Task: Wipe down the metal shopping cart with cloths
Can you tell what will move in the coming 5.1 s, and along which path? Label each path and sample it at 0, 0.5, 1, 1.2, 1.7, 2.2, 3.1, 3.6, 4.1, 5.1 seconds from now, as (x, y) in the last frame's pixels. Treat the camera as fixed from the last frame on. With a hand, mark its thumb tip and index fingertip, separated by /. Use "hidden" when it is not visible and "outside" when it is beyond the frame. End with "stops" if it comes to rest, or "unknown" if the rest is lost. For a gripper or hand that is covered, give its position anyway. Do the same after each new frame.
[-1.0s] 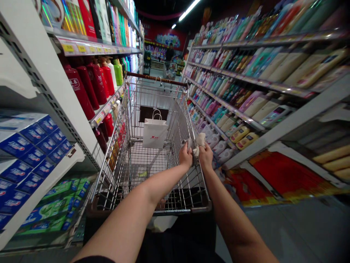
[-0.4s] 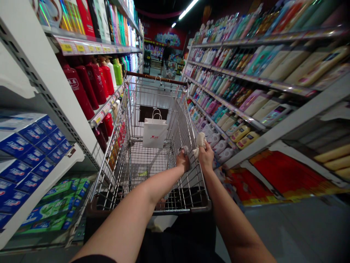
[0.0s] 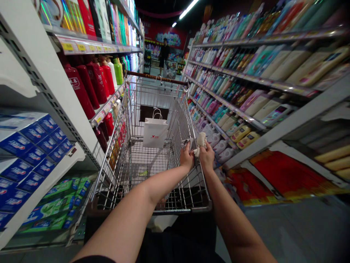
grey cloth: (188, 143) (187, 149) (185, 153) (190, 143) (185, 150) (186, 151) (184, 154) (173, 142) (102, 149) (103, 148)
left hand: (192, 151)/(189, 142) (190, 155)/(189, 149) (187, 156)/(187, 151) (192, 149)/(192, 141) (189, 155)/(188, 149) (188, 155)/(188, 149) (187, 160)/(185, 156) (173, 148)/(175, 139) (99, 145)/(96, 136) (101, 149)/(96, 140)

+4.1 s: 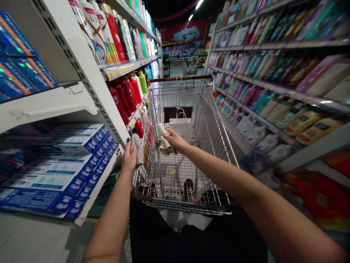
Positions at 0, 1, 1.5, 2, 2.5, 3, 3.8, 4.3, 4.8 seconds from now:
grey cloth: (137, 148) (138, 147) (141, 156) (141, 156) (141, 156) (141, 156) (141, 156) (141, 152) (142, 151)
cream cloth: hidden hidden (149, 146) (149, 149) (149, 148) (149, 149) (151, 155) (147, 141) (149, 148)
left hand: (135, 145)/(132, 138) (137, 148)/(132, 141) (141, 156)/(137, 146) (141, 157)/(136, 147) (140, 157)/(136, 147) (140, 157)/(135, 147) (140, 156)/(136, 147) (141, 152)/(136, 143) (142, 152)/(138, 142)

